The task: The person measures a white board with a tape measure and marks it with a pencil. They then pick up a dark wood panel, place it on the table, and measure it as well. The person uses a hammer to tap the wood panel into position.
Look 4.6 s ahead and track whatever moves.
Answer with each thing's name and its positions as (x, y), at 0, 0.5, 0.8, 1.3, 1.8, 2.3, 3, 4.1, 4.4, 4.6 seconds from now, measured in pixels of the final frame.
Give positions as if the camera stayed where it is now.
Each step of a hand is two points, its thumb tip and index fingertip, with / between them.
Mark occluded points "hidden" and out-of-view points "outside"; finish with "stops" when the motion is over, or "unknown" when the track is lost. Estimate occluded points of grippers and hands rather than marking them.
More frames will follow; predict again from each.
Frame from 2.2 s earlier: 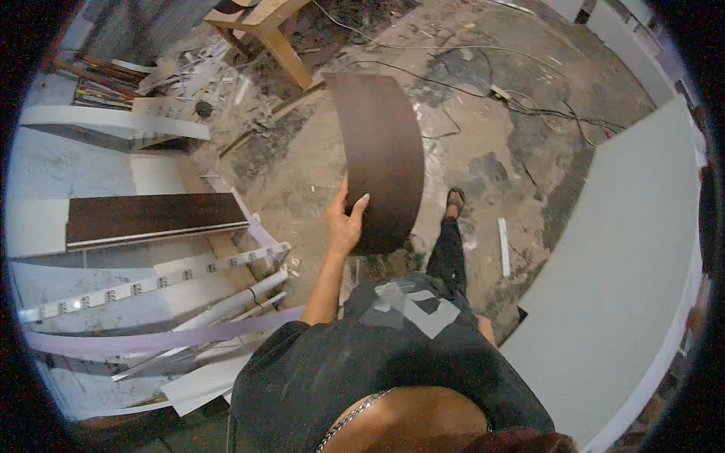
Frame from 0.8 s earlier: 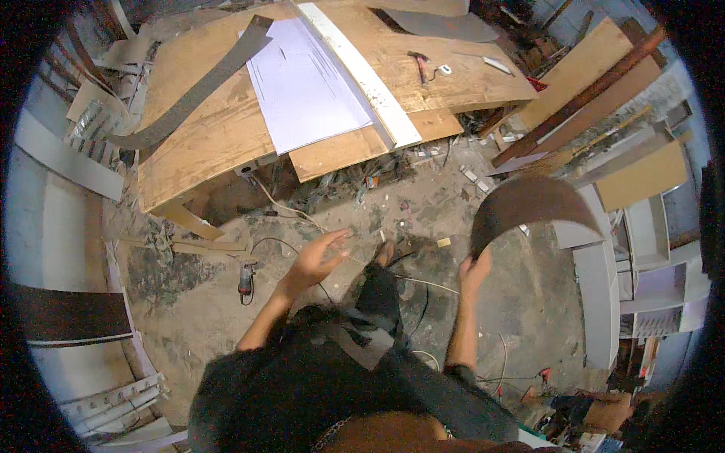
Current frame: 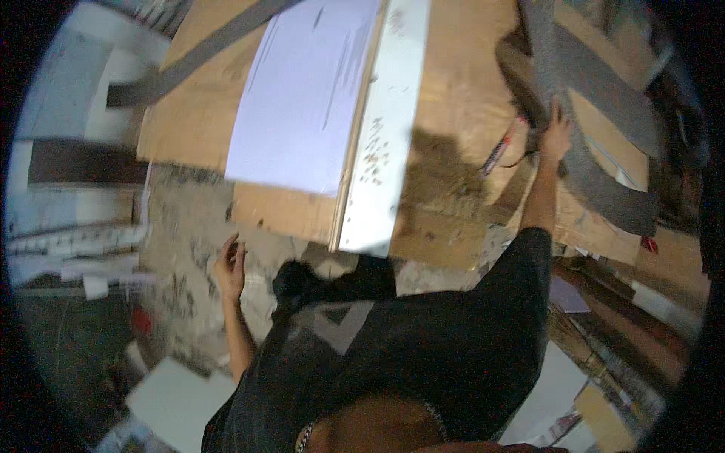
dark brown laminate strip with grey back: (574, 155) (562, 126) (535, 93) stops
long grey laminate strip: (198, 54) (198, 54) (198, 54) (215, 39) (170, 37) hidden (518, 24) (608, 162) stops
left hand: (240, 247)/(236, 236) (236, 270)/(235, 265) (169, 155)/(164, 150) (152, 83)/(153, 91) (114, 80)/(99, 87) unknown
right hand: (552, 126)/(555, 96) (549, 121)/(552, 105) (530, 145)/(544, 132) (314, 356)/(324, 358) (296, 322)/(302, 322) (346, 323)/(349, 319) (416, 321)/(416, 319) (523, 325)/(523, 320) (533, 316)/(533, 309) (519, 326)/(517, 317)

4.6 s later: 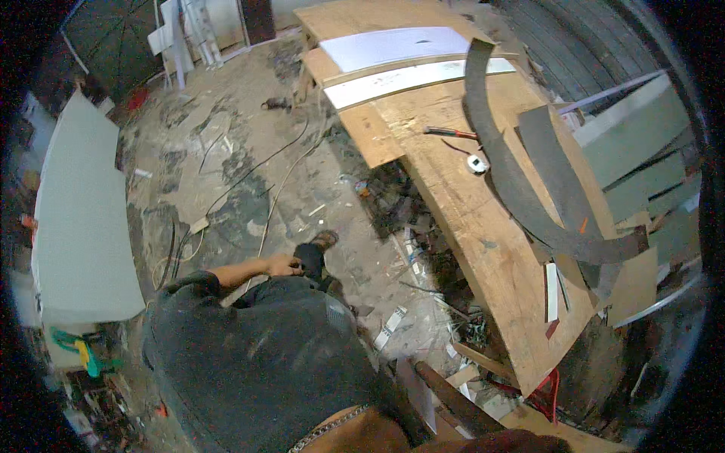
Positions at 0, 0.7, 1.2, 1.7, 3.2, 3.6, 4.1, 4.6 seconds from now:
red and black claw hammer: (451, 133) (451, 133) (451, 133) (451, 133) (452, 137) (429, 128) (362, 73) (353, 72)
white and plywood T-shaped saw fence: (408, 77) (408, 77) (408, 77) (408, 77) (395, 62) (396, 54) (388, 56) (387, 57)
left hand: (303, 273)/(298, 270) (233, 218)/(229, 225) (244, 181)/(246, 174) (308, 80)/(304, 90) (378, 31)/(378, 47) (356, 4)/(353, 26) (355, 10)/(348, 27) (356, 12)/(352, 28)
right hand: (359, 326)/(364, 318) (278, 228)/(282, 224) (372, 213)/(373, 215) (387, 191)/(389, 191) (448, 143)/(457, 150) (436, 132)/(431, 136) (367, 89)/(363, 92) (363, 89)/(364, 93)

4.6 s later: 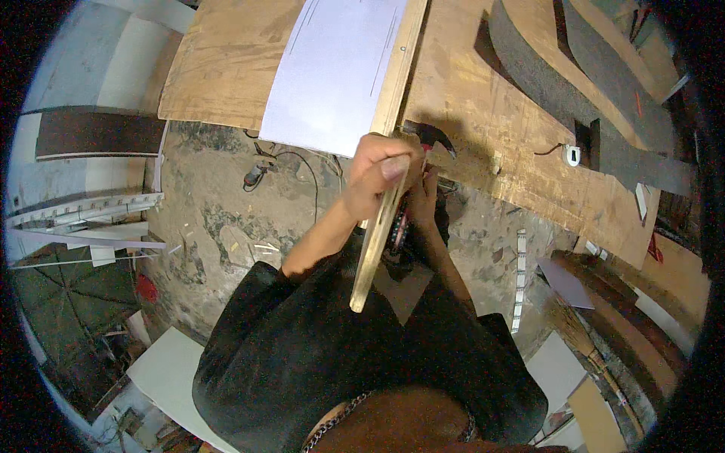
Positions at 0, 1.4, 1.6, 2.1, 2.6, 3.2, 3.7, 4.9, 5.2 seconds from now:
red and black claw hammer: (413, 187) (437, 176) (430, 181) (445, 69) (439, 40) (435, 2) outside hidden hidden
white and plywood T-shaped saw fence: (397, 85) (395, 86) (398, 81) (405, 50) (404, 37) (401, 20) (406, 7) (398, 63) (400, 90)
left hand: (393, 169)/(399, 186) (349, 188)/(378, 202) (351, 188)/(376, 199) (348, 199)/(377, 197) (369, 195)/(377, 205) (351, 216)/(372, 216) (331, 207)/(365, 200) (419, 186)/(392, 194) (517, 218)/(496, 204)
right hand: (424, 171)/(425, 171) (434, 155)/(429, 169) (431, 160)/(424, 173) (448, 55)/(444, 64) (442, 21)/(439, 26) outside outside (521, 82)/(531, 77) (512, 105)/(517, 98)

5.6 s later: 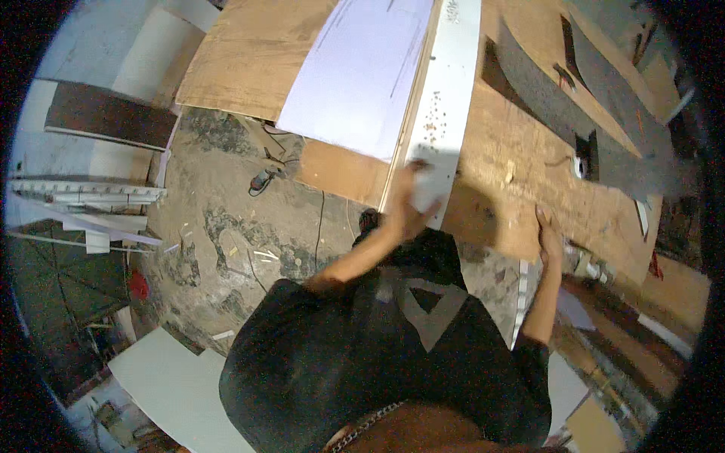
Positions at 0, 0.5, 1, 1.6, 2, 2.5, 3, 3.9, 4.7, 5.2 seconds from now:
white and plywood T-shaped saw fence: (442, 102) (448, 112) (448, 108) (463, 85) (483, 103) (464, 89) (459, 99) (460, 115) (468, 74) (441, 92)
left hand: (439, 196)/(425, 168) (302, 161)/(310, 157) (293, 167)/(299, 163) (306, 159)/(309, 158) (283, 139)/(279, 143) (291, 139)/(299, 138) (299, 137)/(297, 136) (296, 138)/(293, 138) (294, 134)/(290, 139) (288, 126)/(286, 132)
right hand: (542, 211)/(543, 211) (534, 212)/(536, 214) (526, 215)/(522, 216) (541, 211)/(541, 216) (543, 214)/(539, 226) (540, 222)/(539, 228) (542, 217)/(539, 222) (546, 222)/(536, 237) (537, 219)/(551, 225) (563, 197)/(567, 212)

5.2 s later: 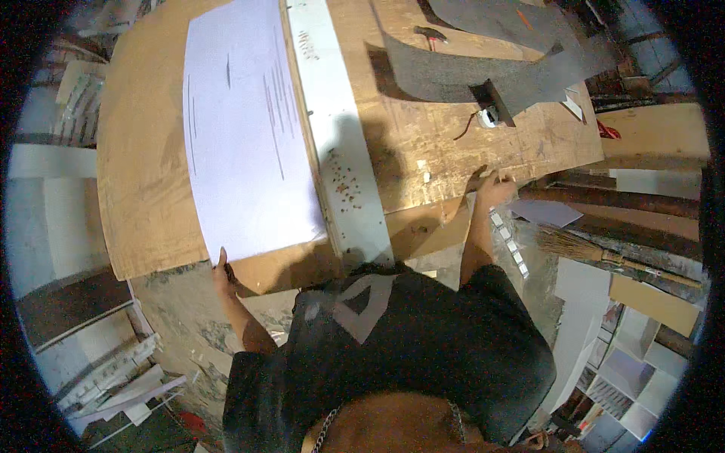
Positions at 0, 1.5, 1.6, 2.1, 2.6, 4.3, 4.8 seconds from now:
white and plywood T-shaped saw fence: (332, 130) (313, 85) stops
white tape measure: (488, 118) (261, 172) (239, 191) (188, 175) (163, 138) (171, 113) (174, 114)
left hand: (222, 248)/(224, 250) (241, 187)/(235, 169) (224, 199)/(219, 178) (190, 174)/(188, 167) (169, 142)/(167, 128) (174, 118)/(176, 106) (176, 119)/(177, 109)
right hand: (494, 163)/(503, 172) (263, 130)/(264, 130) (274, 95)/(275, 96) (293, 41)/(294, 38) (298, 49)/(299, 40) (401, 130)/(409, 120) (399, 129)/(407, 117)

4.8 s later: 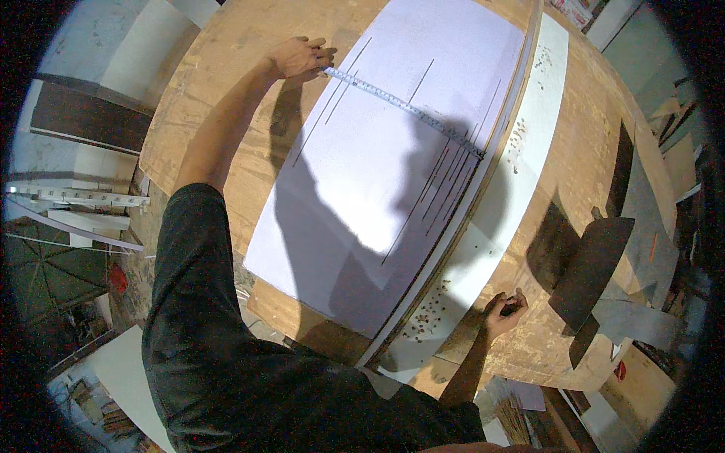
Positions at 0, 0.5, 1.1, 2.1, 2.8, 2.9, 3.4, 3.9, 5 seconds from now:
right hand: (507, 293)/(521, 290) (507, 294)/(520, 290) (506, 294)/(518, 290) (507, 294)/(518, 290) (509, 296)/(518, 291) (508, 294)/(519, 291) (509, 294)/(520, 291) (508, 294)/(519, 292) (569, 222)/(586, 227)

